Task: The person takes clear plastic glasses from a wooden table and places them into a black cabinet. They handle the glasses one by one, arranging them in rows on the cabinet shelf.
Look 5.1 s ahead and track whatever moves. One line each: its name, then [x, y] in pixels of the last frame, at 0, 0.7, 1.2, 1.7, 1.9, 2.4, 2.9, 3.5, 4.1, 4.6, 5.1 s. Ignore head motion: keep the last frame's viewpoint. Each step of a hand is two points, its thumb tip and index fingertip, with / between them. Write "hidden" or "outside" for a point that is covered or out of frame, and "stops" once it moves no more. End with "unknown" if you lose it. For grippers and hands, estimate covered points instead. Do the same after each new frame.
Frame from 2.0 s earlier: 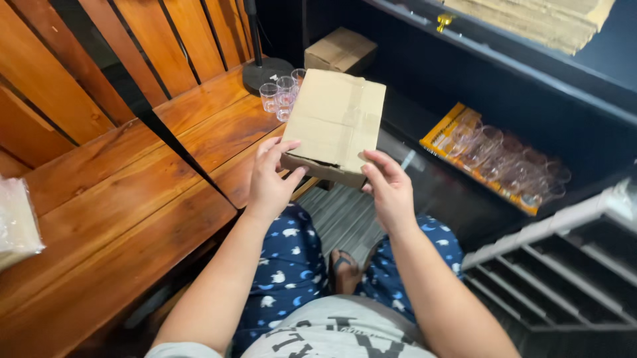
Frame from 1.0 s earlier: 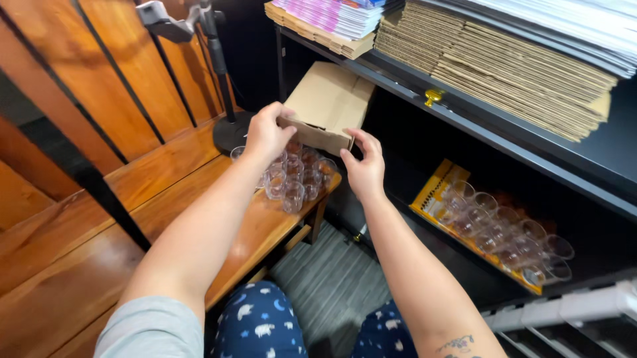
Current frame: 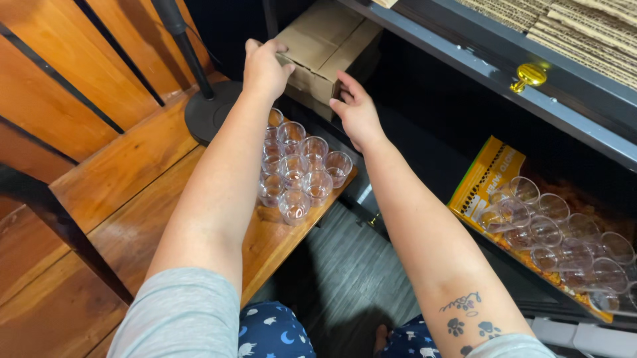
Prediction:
clear plastic glass: [294, 206] [294, 206] [294, 206] [298, 205] [298, 206] [301, 210] [421, 192] [465, 171] [477, 168] stops
left hand: [291, 66]/[287, 50] [308, 121]/[294, 98] [288, 215]/[269, 200] [303, 224]/[281, 206] [303, 226]/[282, 207] [314, 236]/[290, 211] [440, 221]/[421, 191] [486, 196]/[473, 171] [493, 192]/[485, 167] [499, 194]/[493, 169] [495, 193]/[484, 162]
right hand: [331, 102]/[337, 72] [376, 131]/[385, 114] [337, 224]/[343, 211] [301, 230]/[313, 206] [302, 231]/[315, 208] [312, 237]/[320, 217] [422, 231]/[447, 205] [456, 205]/[486, 189] [466, 203]/[498, 191] [467, 203]/[499, 193] [472, 207]/[507, 195]

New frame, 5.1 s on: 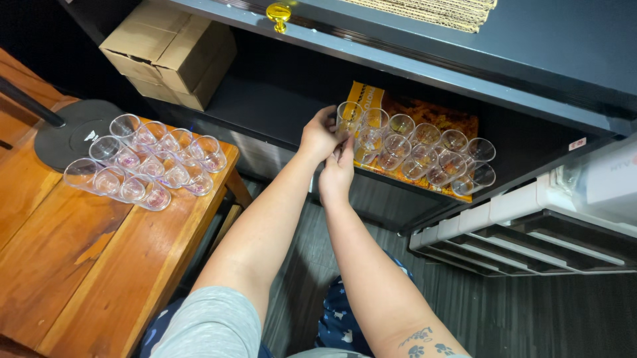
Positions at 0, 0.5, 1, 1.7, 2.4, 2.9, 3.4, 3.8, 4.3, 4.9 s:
clear plastic glass: [348, 117] [338, 109] stops
clear plastic glass: [194, 178] [194, 178] [194, 178] [189, 160] [261, 150] [302, 125] [319, 116] [321, 116] [312, 108] [312, 108]
left hand: [349, 133]/[335, 109] [284, 161]/[272, 146] [191, 179]/[175, 175] [199, 177]/[178, 164] [269, 165]/[247, 145] [308, 138]/[295, 121] [311, 125]/[311, 113] [323, 131]/[313, 112] [286, 157]/[279, 144] [181, 184]/[174, 174]
right hand: [329, 150]/[355, 131] [285, 161]/[289, 146] [193, 179]/[203, 155] [188, 177]/[195, 152] [262, 163]/[265, 149] [298, 136]/[312, 129] [308, 127]/[326, 127] [308, 126]/[324, 128] [282, 154]/[288, 150] [184, 178]/[181, 171]

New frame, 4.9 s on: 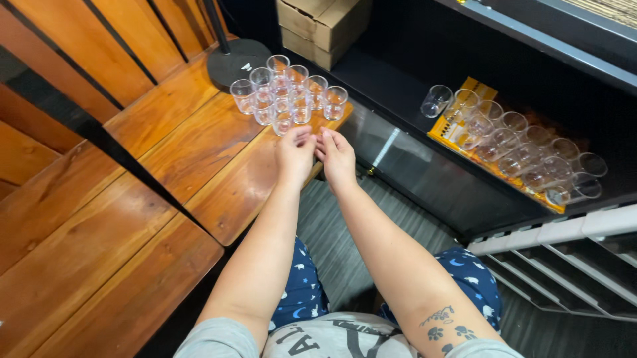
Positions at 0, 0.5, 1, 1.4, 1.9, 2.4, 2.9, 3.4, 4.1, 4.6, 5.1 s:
clear plastic glass: [283, 119] [283, 119] [271, 123] [276, 127] [368, 128] [455, 125] [457, 123] [458, 124] [463, 121] stops
left hand: [314, 137]/[310, 127] [271, 135]/[254, 122] [276, 132]/[259, 125] [285, 138]/[266, 125] [377, 141]/[359, 121] [463, 144]/[447, 122] [466, 136]/[451, 115] [461, 135]/[449, 114] [383, 127]/[372, 119] [344, 122]/[329, 105] [345, 117]/[332, 105]
right hand: [323, 131]/[319, 126] [277, 139]/[288, 118] [277, 138]/[284, 121] [282, 142]/[288, 127] [369, 142]/[380, 126] [444, 145]/[470, 135] [438, 144]/[468, 133] [435, 144]/[462, 133] [385, 143]/[392, 133] [351, 116]/[366, 99] [342, 111]/[355, 96]

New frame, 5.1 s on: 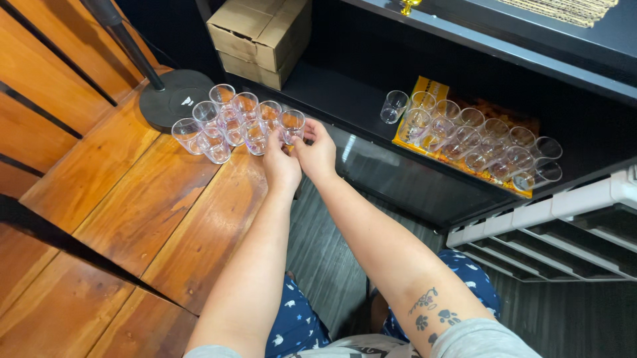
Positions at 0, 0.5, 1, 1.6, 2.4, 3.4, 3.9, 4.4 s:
clear plastic glass: [292, 126] [299, 130] [345, 132] [383, 125] [390, 124] [389, 115] stops
left hand: [297, 141]/[281, 130] [306, 139]/[289, 129] [355, 146]/[339, 126] [392, 141]/[382, 116] [385, 129]/[383, 119] [283, 150]/[279, 145] [259, 150]/[239, 137] [260, 151]/[240, 134]
right hand: [291, 138]/[302, 119] [303, 139]/[311, 124] [352, 146]/[361, 130] [386, 139]/[402, 126] [391, 134]/[396, 134] [303, 154]/[302, 145] [260, 151]/[272, 133] [254, 152]/[263, 131]

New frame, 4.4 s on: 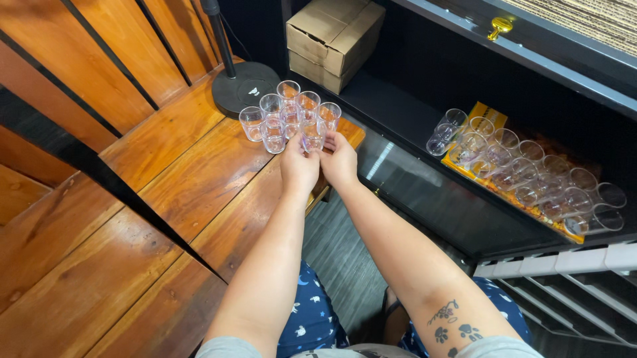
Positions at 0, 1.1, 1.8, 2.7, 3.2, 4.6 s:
clear plastic glass: [313, 136] outside outside outside stops
clear plastic glass: [273, 136] hidden hidden hidden hidden [310, 125]
left hand: [318, 149]/[303, 131] outside outside [609, 130]/[608, 90] [331, 143]/[322, 134] [318, 142]/[296, 130]
right hand: [313, 150]/[324, 132] outside outside outside [428, 142]/[427, 135] [315, 143]/[324, 125]

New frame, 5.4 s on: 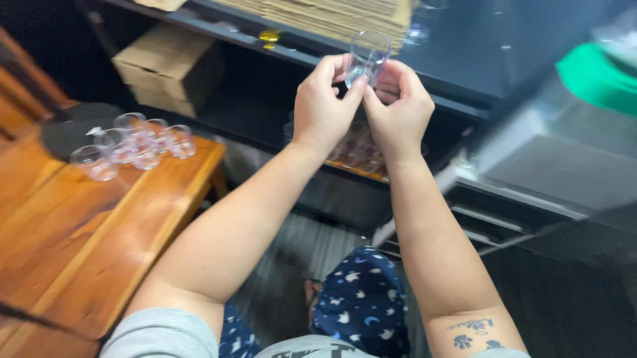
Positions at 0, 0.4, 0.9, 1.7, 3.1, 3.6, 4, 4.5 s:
clear plastic glass: [365, 60] [426, 37] [425, 33] [424, 34] hidden hidden hidden [427, 29]
clear plastic glass: [179, 141] [179, 141] [179, 141] [179, 141] [179, 141] [178, 144] [189, 144] [272, 125]
left hand: [363, 83]/[356, 62] [430, 50]/[420, 40] [417, 48]/[415, 46] [413, 67]/[418, 40] [171, 163]/[154, 153] [172, 159]/[153, 145] [183, 161]/[165, 144] [263, 151]/[245, 124]
right hand: [363, 82]/[377, 65] [431, 51]/[443, 40] [423, 52]/[437, 42] [434, 56]/[441, 48] [181, 161]/[189, 147] [172, 159]/[176, 139] [180, 159]/[189, 139] [264, 146]/[281, 121]

